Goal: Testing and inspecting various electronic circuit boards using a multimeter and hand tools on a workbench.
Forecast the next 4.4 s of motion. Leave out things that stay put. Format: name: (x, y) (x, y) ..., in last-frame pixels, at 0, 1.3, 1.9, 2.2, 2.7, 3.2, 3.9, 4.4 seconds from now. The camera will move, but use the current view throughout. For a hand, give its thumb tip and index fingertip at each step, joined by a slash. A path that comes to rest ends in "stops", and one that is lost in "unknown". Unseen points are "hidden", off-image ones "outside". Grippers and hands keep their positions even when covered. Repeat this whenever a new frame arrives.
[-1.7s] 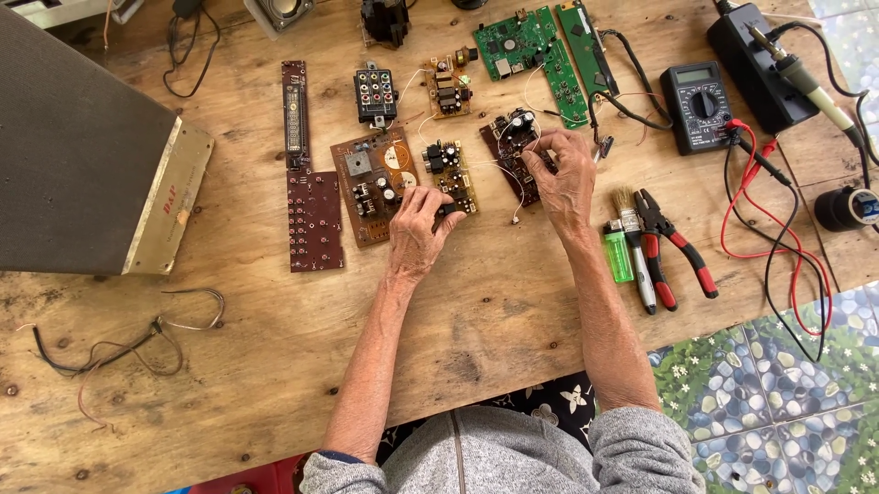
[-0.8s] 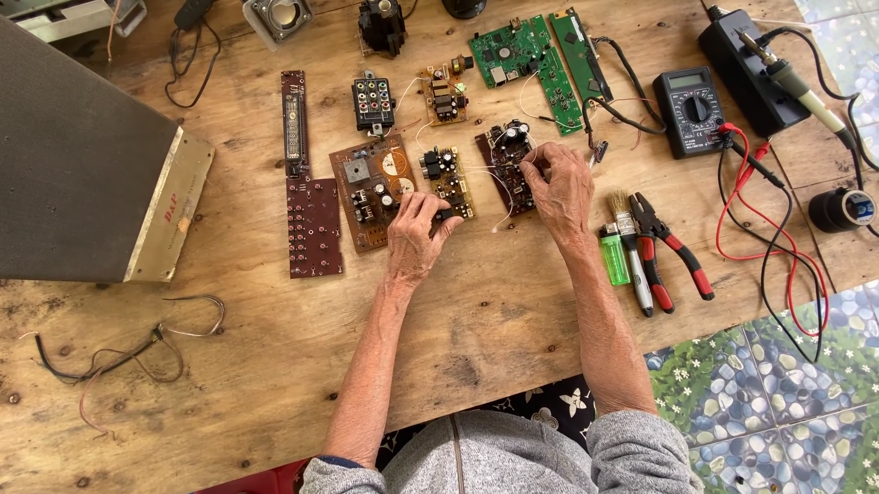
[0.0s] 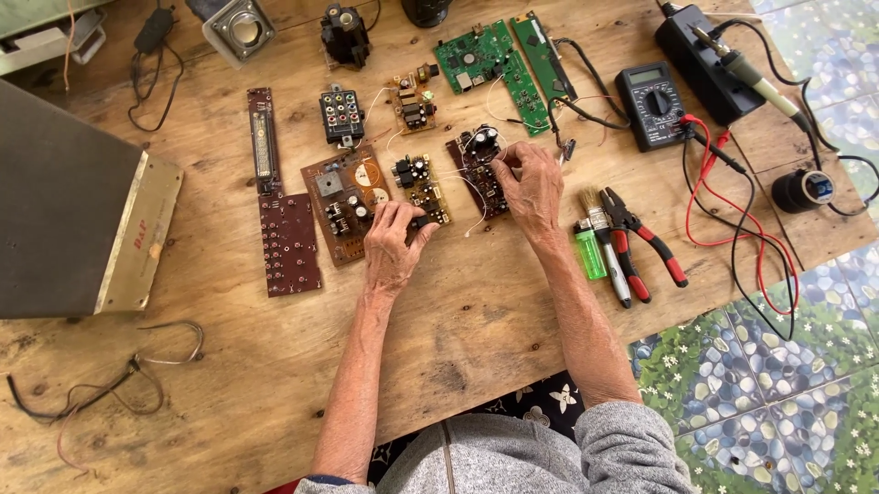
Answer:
right hand: (493, 163)/(500, 164) (502, 150)/(501, 149) (571, 122)/(572, 120) (584, 113)/(587, 114) (570, 112)/(580, 109) (607, 107)/(605, 102) (559, 149)/(562, 144) (563, 159)/(566, 152)

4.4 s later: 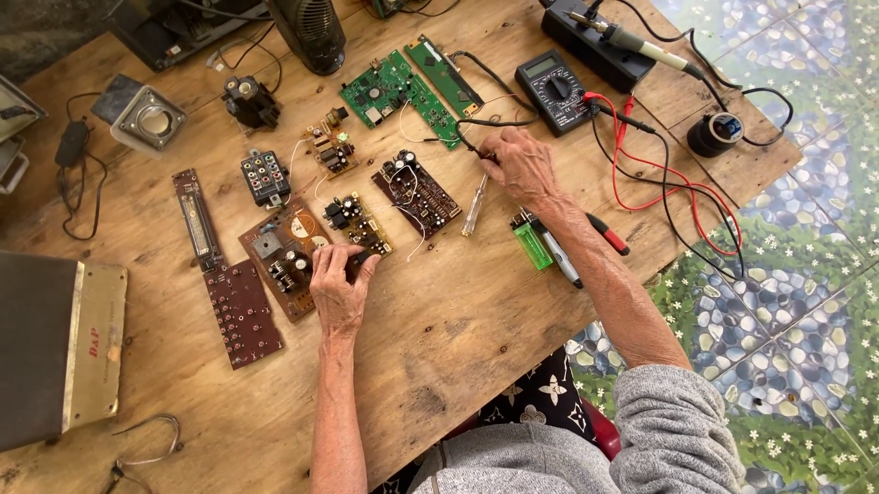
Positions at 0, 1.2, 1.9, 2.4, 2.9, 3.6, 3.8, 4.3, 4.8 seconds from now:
clear-handled tester screwdriver: (478, 200) (478, 200) (478, 200) (478, 200) (478, 200) (478, 200) (464, 208) (471, 232) (460, 243)
right hand: (483, 162)/(484, 155) (496, 148)/(499, 143) (490, 144)/(486, 137) (488, 149)/(492, 144) (479, 160)/(466, 135) (469, 170)/(462, 163) (466, 198)/(463, 193) (459, 236)/(469, 229) (485, 251)/(471, 229)

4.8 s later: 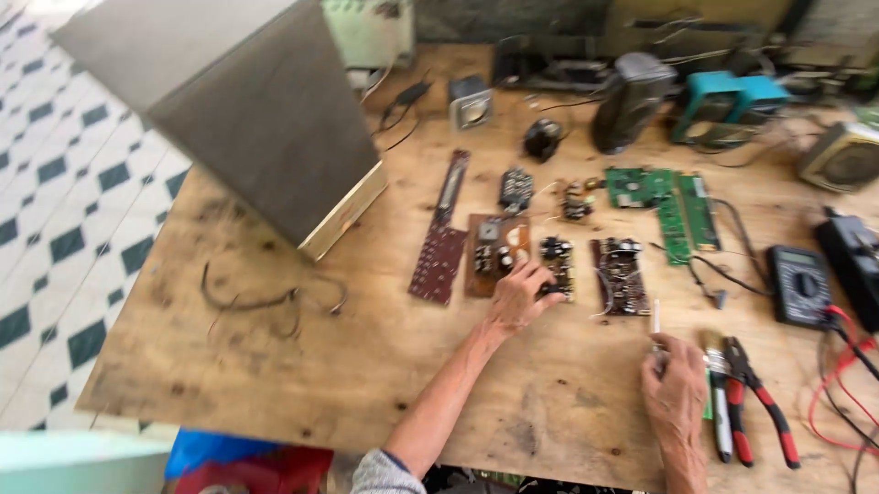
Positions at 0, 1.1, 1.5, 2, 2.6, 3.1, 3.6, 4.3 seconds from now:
clear-handled tester screwdriver: (657, 339) (673, 340) (674, 339) (677, 346) (679, 343) (674, 340) (678, 337) (671, 338)
left hand: (573, 295)/(558, 283) (574, 298)/(562, 279) (575, 298)/(561, 281) (576, 297)/(562, 280) (576, 299)/(562, 281) (575, 301)/(561, 283) (574, 296)/(557, 276) (385, 291)/(382, 281)

